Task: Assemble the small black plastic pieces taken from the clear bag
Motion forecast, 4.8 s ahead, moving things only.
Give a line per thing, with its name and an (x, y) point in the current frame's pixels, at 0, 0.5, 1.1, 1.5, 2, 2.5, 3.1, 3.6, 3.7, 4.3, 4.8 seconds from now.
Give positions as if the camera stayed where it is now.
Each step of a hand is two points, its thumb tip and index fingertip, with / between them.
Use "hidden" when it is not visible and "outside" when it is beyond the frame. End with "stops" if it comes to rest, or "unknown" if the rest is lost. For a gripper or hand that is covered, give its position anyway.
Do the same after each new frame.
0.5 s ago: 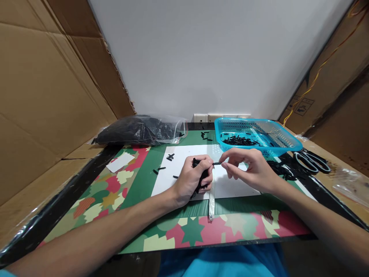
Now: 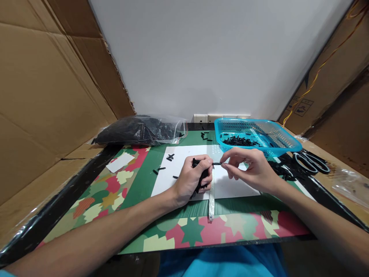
bunch of small black plastic pieces: (202, 177) (202, 178) (211, 183) (203, 180) (198, 180) (199, 178) stops
small black plastic piece: (217, 164) (236, 139) hidden hidden hidden hidden hidden hidden hidden hidden hidden
left hand: (217, 159)/(209, 173) (217, 159)/(210, 173) (232, 187)/(216, 190) (222, 167)/(211, 179) (214, 162)/(207, 174) (215, 162)/(208, 175) (215, 161)/(208, 174) (216, 161)/(210, 174) stops
right hand: (222, 166)/(223, 166) (237, 142)/(236, 145) (214, 170)/(212, 174) (221, 160)/(222, 162) (219, 164)/(220, 167) (219, 167)/(220, 169) stops

